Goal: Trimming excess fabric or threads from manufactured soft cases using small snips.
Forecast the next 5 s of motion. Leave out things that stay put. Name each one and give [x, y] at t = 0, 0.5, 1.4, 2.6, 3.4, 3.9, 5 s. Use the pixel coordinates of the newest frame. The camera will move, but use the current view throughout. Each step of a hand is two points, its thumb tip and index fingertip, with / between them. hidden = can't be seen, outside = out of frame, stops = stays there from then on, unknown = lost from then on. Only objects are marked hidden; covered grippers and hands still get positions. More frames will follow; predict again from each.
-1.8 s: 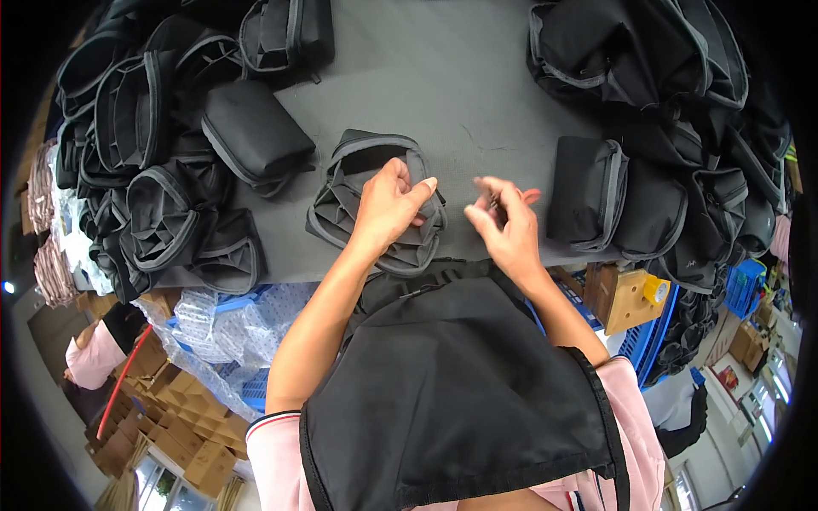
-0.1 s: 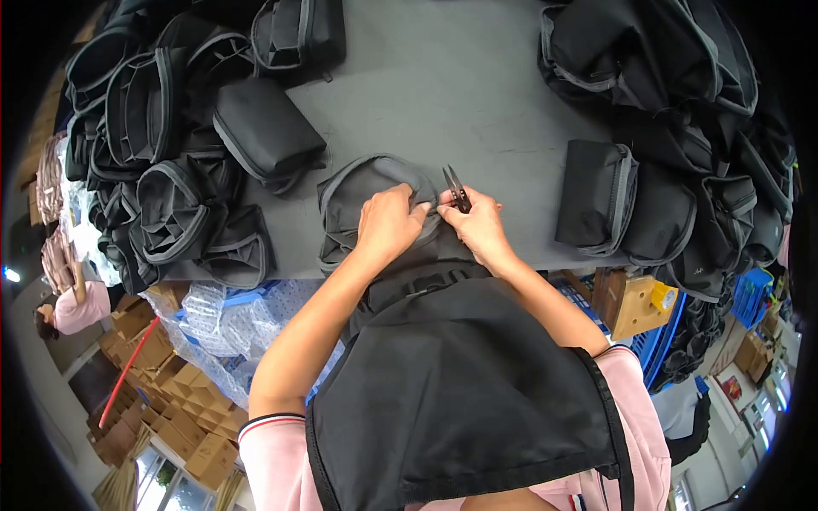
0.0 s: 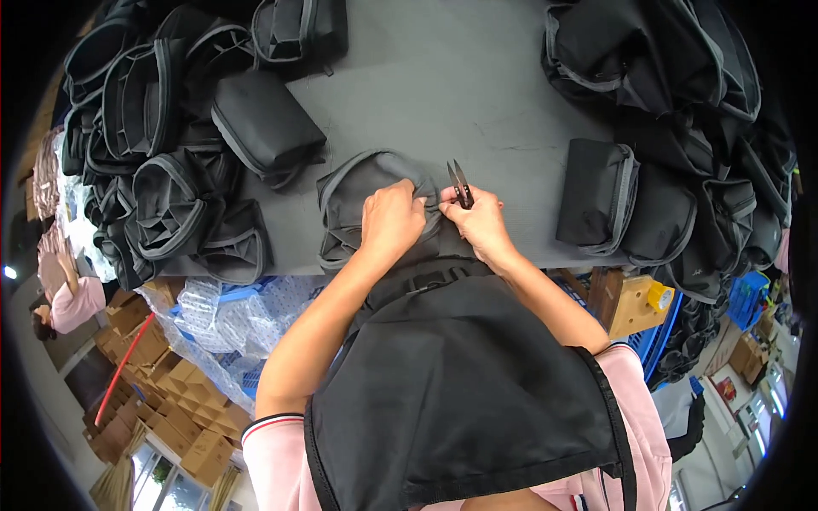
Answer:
small thread snips with orange loop: [461, 188] [467, 185] [500, 155] [472, 198] [465, 213] [490, 247] [482, 240]
black soft case with gray zipper: [380, 211] [380, 208] [393, 203] [403, 231] [406, 232] [406, 230] [411, 213]
left hand: [420, 200]/[407, 202] [421, 196]/[408, 200] [453, 202]/[432, 183] [444, 248]/[453, 214] [445, 251]/[452, 224] [447, 220]/[447, 204] [444, 203]/[435, 213]
right hand: [440, 205]/[441, 198] [445, 199]/[445, 192] [469, 165]/[482, 149] [485, 203]/[474, 184] [483, 216]/[474, 197] [485, 255]/[489, 237] [485, 248]/[488, 234]

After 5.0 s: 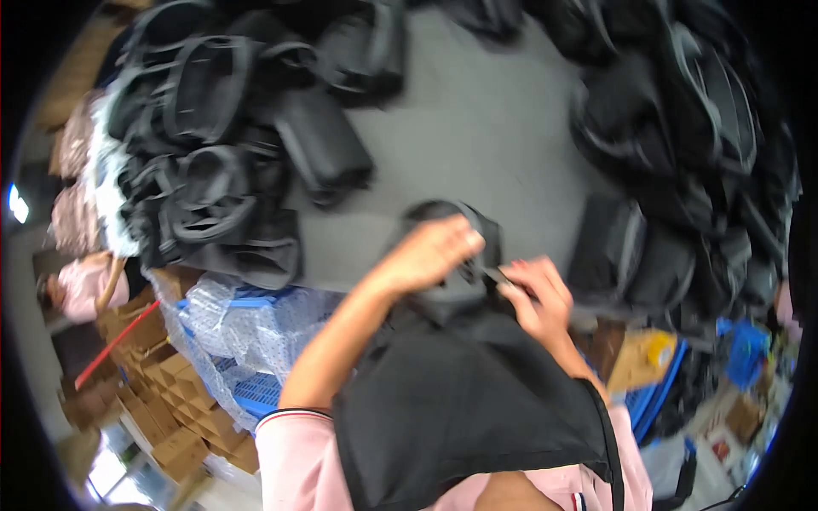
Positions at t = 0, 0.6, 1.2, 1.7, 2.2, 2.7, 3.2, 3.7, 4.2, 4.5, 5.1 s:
small thread snips with orange loop: [505, 278] [535, 284] [636, 323] [651, 309] [642, 306] [583, 307] [535, 396] [547, 341] [537, 340] [531, 339] [572, 413]
black soft case with gray zipper: [447, 249] [141, 142] hidden hidden hidden hidden hidden hidden hidden hidden hidden
black soft case with gray zipper: [681, 316] [681, 316] [681, 316] [681, 316] [681, 316] [681, 316] [681, 316] [681, 316] [552, 327] [531, 320] [562, 375]
black soft case with gray zipper: [607, 250] [607, 250] [607, 250] [607, 250] [607, 250] [514, 183] stops
black soft case with gray zipper: [662, 270] [662, 270] [662, 270] [662, 270] [662, 270] [593, 259] [593, 223] stops
left hand: [477, 244]/[467, 253] [93, 169]/[116, 170] [151, 257]/[146, 281] [152, 260]/[158, 267] [149, 269]/[154, 268] [464, 285]/[494, 258] [551, 268]/[591, 257] [518, 308]/[554, 297] [516, 308]/[555, 295] [518, 311]/[556, 297] [515, 428]/[538, 417]
right hand: [506, 287]/[511, 274] [526, 273]/[529, 270] [650, 290]/[664, 289] [669, 285]/[677, 289] [654, 275]/[665, 274] [578, 288]/[597, 273] [540, 385]/[534, 383] [546, 341]/[548, 340] [549, 327]/[556, 324] [537, 334]/[539, 332] [585, 392]/[594, 380]

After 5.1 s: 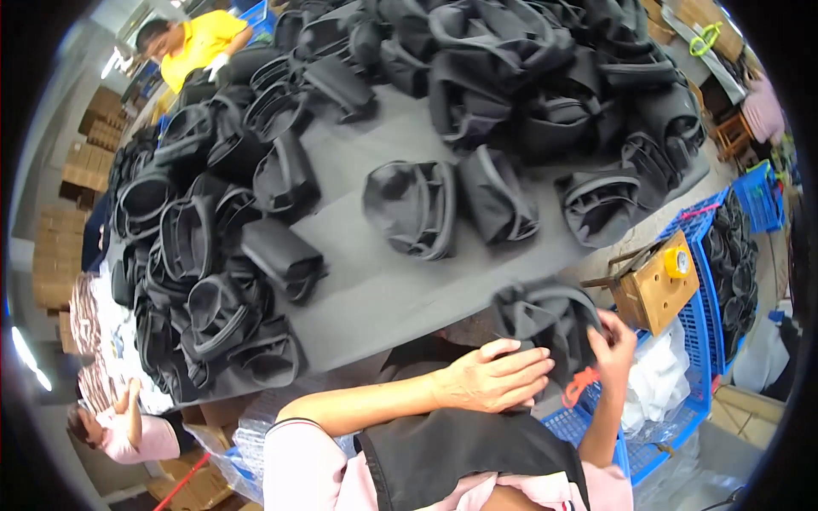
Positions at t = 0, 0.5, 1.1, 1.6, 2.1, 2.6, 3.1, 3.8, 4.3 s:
small thread snips with orange loop: [593, 358] [373, 296] [414, 279] [424, 294] [422, 290] [417, 289] [422, 286] [407, 303] [408, 286]
black soft case with gray zipper: [547, 327] [277, 321] [315, 288] [308, 278] [306, 287] [301, 284] [304, 282] [311, 280] [310, 277]
left hand: [528, 398]/[539, 373] [403, 332]/[386, 323] [401, 308]/[386, 312] [385, 295]/[386, 308] [397, 297]/[394, 309] [403, 298]/[398, 310] [397, 293]/[392, 307] [392, 281]/[392, 298] [394, 316]/[371, 295]
right hand: [590, 330]/[592, 314] [362, 283]/[356, 258] [396, 294]/[403, 297] [419, 304]/[416, 286] [422, 298]/[416, 282] [426, 295]/[417, 282] [422, 294]/[420, 283] [412, 308]/[407, 293] [403, 294]/[393, 286]

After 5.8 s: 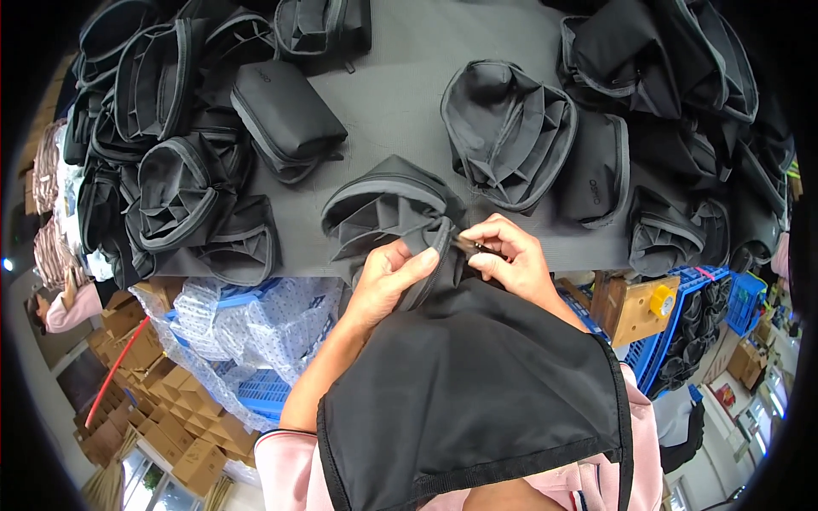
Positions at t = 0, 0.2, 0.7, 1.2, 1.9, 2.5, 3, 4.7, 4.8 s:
small thread snips with orange loop: [476, 245] [485, 247] [485, 244] [485, 238] [431, 157] [451, 225] [438, 224] [452, 201] [451, 201]
black soft case with gray zipper: [392, 226] [393, 230] [394, 230] [383, 227] [363, 218] [361, 221] [359, 223] [372, 194] [372, 195]
left hand: [431, 255]/[439, 251] [422, 249]/[415, 275] [429, 245]/[406, 276] [420, 231]/[413, 252] [430, 217]/[402, 212] [417, 196]/[401, 193] [416, 196]/[400, 192] [426, 184]/[411, 183] [426, 184]/[411, 183]
right hand: [472, 263]/[469, 238] [478, 255]/[476, 233] [476, 254]/[475, 229] [479, 247]/[479, 226] [404, 174]/[417, 168] [449, 234]/[455, 215] [441, 231]/[442, 214] [462, 214]/[459, 198] [462, 214]/[458, 197]

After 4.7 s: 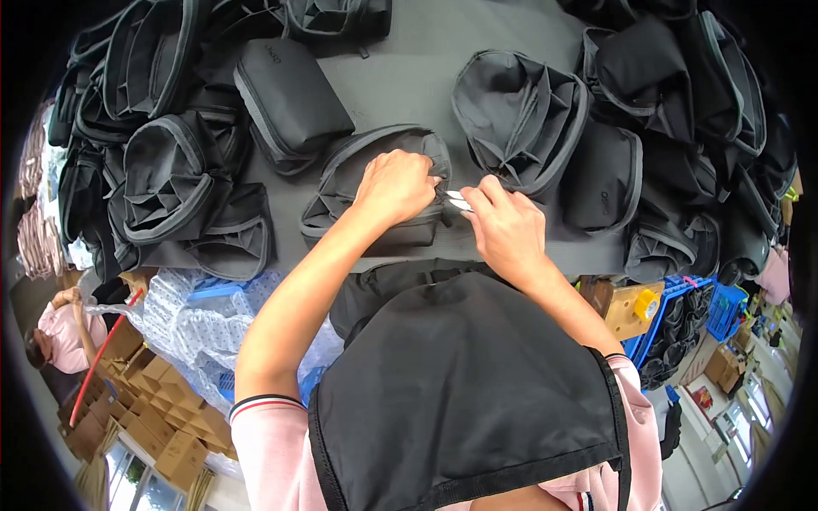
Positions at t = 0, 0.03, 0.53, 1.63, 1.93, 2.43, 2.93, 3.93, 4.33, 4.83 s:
small thread snips with orange loop: [463, 201] [462, 201] [455, 200] [456, 192] [495, 204] [466, 201] [456, 194] [474, 185] [456, 187] [422, 207]
black soft case with gray zipper: [377, 188] [377, 188] [377, 190] [379, 189] [380, 190] [380, 189] [379, 191] [372, 200] [369, 212] [371, 213]
left hand: [434, 181]/[418, 179] [435, 181]/[418, 179] [436, 183]/[419, 183] [435, 180]/[424, 175] [438, 181]/[427, 179] [438, 182]/[425, 182] [437, 184]/[427, 180] [432, 211]/[419, 202] [441, 241]/[414, 223] [438, 236]/[421, 218]
right hand: [471, 215]/[471, 198] [471, 214]/[470, 197] [473, 210]/[470, 202] [458, 197]/[449, 183] [464, 220]/[470, 223] [471, 213]/[472, 195] [469, 206]/[468, 192] [440, 192]/[462, 175] [429, 198]/[449, 178] [441, 195]/[438, 179]

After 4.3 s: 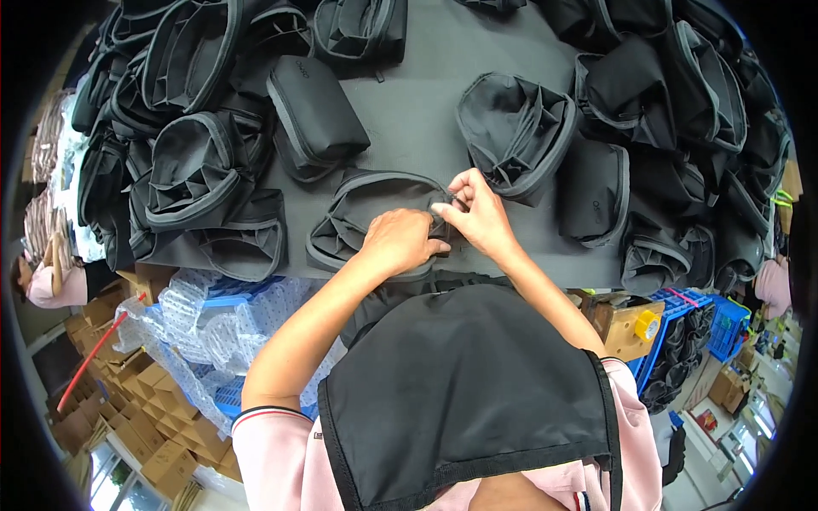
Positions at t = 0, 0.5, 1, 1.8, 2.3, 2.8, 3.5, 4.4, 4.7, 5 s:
small thread snips with orange loop: [460, 202] [428, 217] [487, 231] [471, 241] [473, 237] [475, 253] [479, 256] [562, 229] [573, 199] [577, 200]
black soft case with gray zipper: [380, 222] [381, 224] [388, 226] [399, 246] [404, 244] [406, 240] [407, 238] hidden hidden hidden
left hand: [445, 252]/[420, 235] [443, 247]/[427, 231] [441, 248]/[432, 235] [446, 262]/[436, 254] [450, 247]/[440, 248] [447, 208]/[425, 232] [430, 199]/[428, 213] unknown
right hand: [435, 211]/[454, 194] [447, 207]/[444, 192] [477, 239]/[491, 217] [474, 248]/[479, 231] [476, 246]/[480, 229] [471, 261]/[476, 243] [472, 264]/[477, 242] [554, 212]/[557, 204] [564, 177]/[580, 173] [567, 178]/[584, 184]

